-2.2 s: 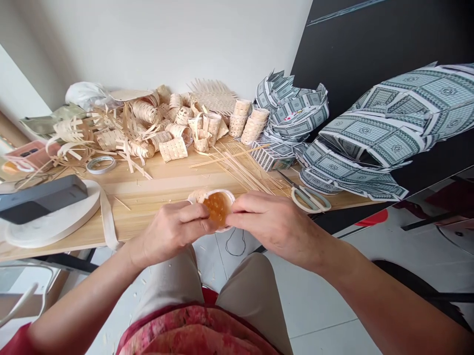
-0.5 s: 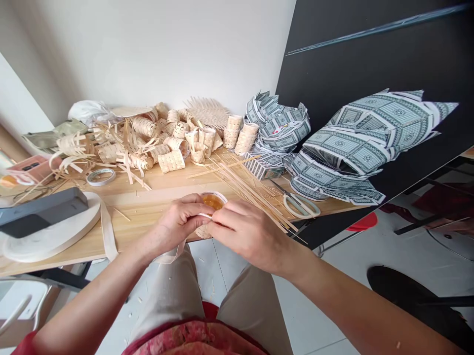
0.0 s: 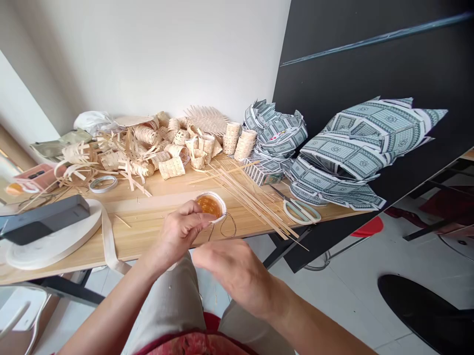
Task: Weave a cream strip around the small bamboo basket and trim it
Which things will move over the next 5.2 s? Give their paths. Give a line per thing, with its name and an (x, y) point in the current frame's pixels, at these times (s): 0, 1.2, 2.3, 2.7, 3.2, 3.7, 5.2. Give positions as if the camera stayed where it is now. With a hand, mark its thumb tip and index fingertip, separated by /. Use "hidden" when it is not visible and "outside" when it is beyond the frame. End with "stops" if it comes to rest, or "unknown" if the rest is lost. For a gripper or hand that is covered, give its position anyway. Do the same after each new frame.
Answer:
small woven bamboo basket: (210, 207) (179, 200) (203, 208) (203, 205) (208, 210) (207, 213) (213, 253)
cream fabric strip: (124, 267) (113, 276) (121, 276) (123, 277) (125, 277) (122, 276) (111, 277)
needle with dark thread: (219, 227) (343, 242) (214, 220) (219, 222) (221, 236) (230, 230) (326, 186)
left hand: (208, 222)/(219, 222) (180, 206)/(183, 207) (205, 221)/(208, 221) (207, 223)/(213, 221) (209, 228)/(217, 226) (208, 233)/(218, 230) (213, 242)/(211, 245)
right hand: (207, 254)/(196, 272) (335, 239)/(338, 234) (225, 224)/(216, 234) (229, 226)/(221, 236) (228, 235)/(223, 241) (235, 231)/(229, 231) (332, 177)/(338, 184)

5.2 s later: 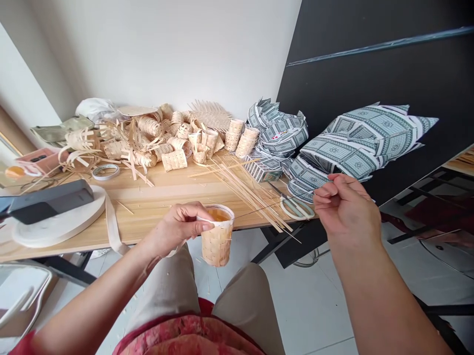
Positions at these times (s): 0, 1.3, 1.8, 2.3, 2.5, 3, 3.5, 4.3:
small woven bamboo basket: (217, 235) (205, 213) (205, 214) (215, 222) (218, 236) (225, 237) (222, 231) (215, 208)
cream fabric strip: (124, 249) (125, 246) (126, 245) (123, 246) (119, 245) (123, 247) (170, 251) (172, 250)
needle with dark thread: (323, 180) hidden (227, 245) (215, 248) hidden hidden hidden hidden
left hand: (217, 225)/(215, 228) (199, 239)/(204, 239) (197, 238)/(204, 237) (208, 239)/(215, 242) (213, 241)/(218, 247) (222, 239)/(227, 249) (222, 233)/(220, 239) (217, 223)/(221, 225)
right hand: (329, 173)/(334, 179) (228, 223)/(228, 238) (226, 224)/(227, 239) (222, 226)/(227, 240) (224, 228)/(223, 240) (227, 231)/(226, 244) (227, 222)/(227, 233) (209, 233)/(213, 242)

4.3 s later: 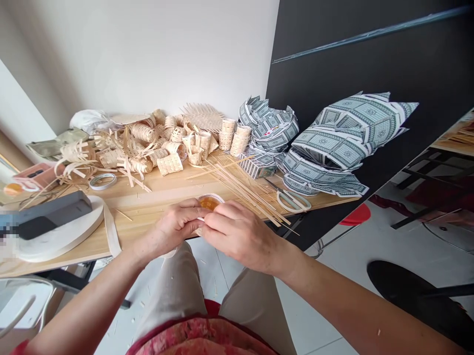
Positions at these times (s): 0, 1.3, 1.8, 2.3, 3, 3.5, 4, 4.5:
small woven bamboo basket: (209, 209) (175, 191) (200, 205) (200, 202) (197, 198) (201, 200) stops
cream fabric strip: (169, 253) (120, 261) (122, 260) (123, 258) (125, 260) stops
needle with dark thread: hidden hidden (213, 216) (203, 211) (212, 213) (213, 222) (212, 222) (217, 219)
left hand: (211, 223)/(217, 225) (174, 199)/(181, 195) (191, 205)/(188, 207) (195, 209)/(195, 210) (201, 215)/(207, 215) (201, 217)/(210, 215) (201, 220)/(209, 218) (202, 221)/(210, 219)

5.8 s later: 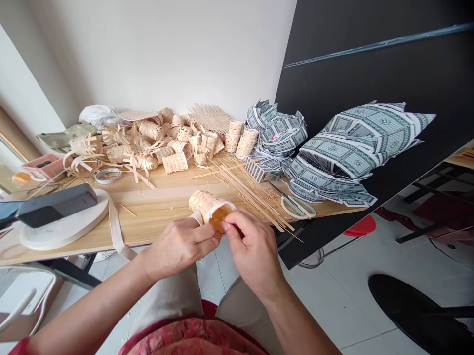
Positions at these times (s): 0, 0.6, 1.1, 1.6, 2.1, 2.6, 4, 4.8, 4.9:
small woven bamboo basket: (212, 210) (213, 218) (212, 228) (216, 228) (222, 242) (235, 250) (231, 248) (228, 246) (227, 245)
cream fabric strip: (129, 253) (124, 252) (165, 255) (168, 252) (172, 257) (181, 262) (177, 259) (176, 253) (176, 251)
needle with dark thread: (221, 223) (253, 206) (294, 178) (317, 174) (235, 225) hidden hidden hidden hidden
left hand: (214, 237)/(217, 235) (208, 236)/(215, 240) (212, 223)/(205, 227) (218, 224)/(212, 224) (232, 229)/(222, 216) (219, 233)/(212, 229) (225, 222)/(225, 223) (221, 222)/(216, 224) (224, 217)/(215, 223)
right hand: (230, 221)/(227, 234) (255, 201)/(255, 210) (299, 166)/(306, 175) (309, 169)/(320, 175) (231, 229)/(236, 238) (241, 230)/(250, 240) (239, 229)/(246, 241) (236, 227)/(240, 234) (234, 226)/(239, 234)

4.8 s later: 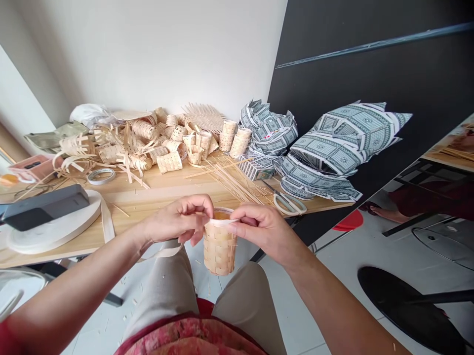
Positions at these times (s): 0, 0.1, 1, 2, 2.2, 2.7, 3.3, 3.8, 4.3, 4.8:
small woven bamboo basket: (220, 244) (219, 242) (211, 228) (210, 217) (210, 218) (213, 215) (199, 201) (197, 200) (200, 204) (202, 205)
cream fabric strip: (169, 251) (168, 250) (165, 251) (168, 252) (169, 253) (166, 253) (113, 245) (108, 247) stops
needle with dark thread: hidden hidden hidden (221, 215) (221, 215) (256, 212) (317, 205) (275, 225) hidden hidden
left hand: (213, 220)/(209, 222) (216, 215)/(207, 222) (218, 221)/(206, 226) (215, 213)/(206, 221) (216, 215)/(215, 218) (214, 221)/(216, 223) (191, 221)/(199, 221) (190, 225)/(198, 224) (195, 229)/(199, 231) (199, 229)/(203, 231)
right hand: (228, 224)/(231, 231) (226, 224)/(231, 232) (218, 224)/(219, 227) (216, 218)/(218, 221) (216, 219)/(216, 219) (231, 214)/(222, 206) (335, 193)/(338, 198) (290, 210)/(277, 212) (225, 215)/(224, 228) (224, 215)/(227, 230)

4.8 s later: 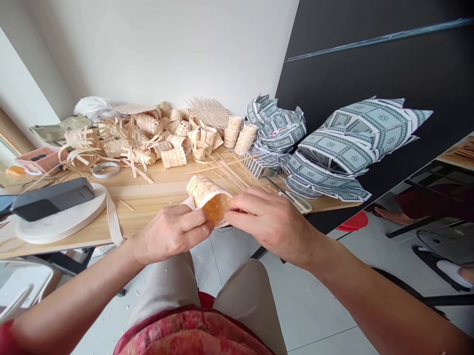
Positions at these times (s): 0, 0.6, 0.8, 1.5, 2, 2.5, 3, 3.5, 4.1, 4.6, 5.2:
small woven bamboo basket: (210, 200) (220, 215) (220, 227) (226, 227) (223, 223) (221, 224) (219, 218) (216, 212) (216, 214) (215, 222) (207, 202)
cream fabric strip: (118, 241) (118, 238) (168, 248) (176, 246) (173, 246) (169, 247) (171, 244) (168, 244) (166, 244) (167, 247) (164, 243)
needle with dark thread: hidden (231, 237) (234, 248) (244, 247) (238, 245) (232, 245) (235, 240) (231, 234) (229, 235) (231, 247) (228, 183)
left hand: (206, 224)/(209, 226) (216, 232)/(221, 236) (217, 233)/(223, 239) (227, 231)/(231, 237) (223, 233)/(227, 240) (216, 233)/(223, 241) (217, 230)/(221, 237) (213, 233)/(225, 239) (205, 228)/(221, 238) (209, 233)/(218, 243) (198, 218)/(206, 221)
right hand: (233, 211)/(234, 226) (229, 218)/(231, 231) (232, 223)/(229, 232) (227, 225)/(236, 241) (222, 224)/(233, 228) (224, 220)/(227, 234) (217, 222)/(226, 236) (218, 218)/(226, 230) (216, 218)/(224, 228) (213, 227)/(224, 241) (237, 184)/(235, 191)

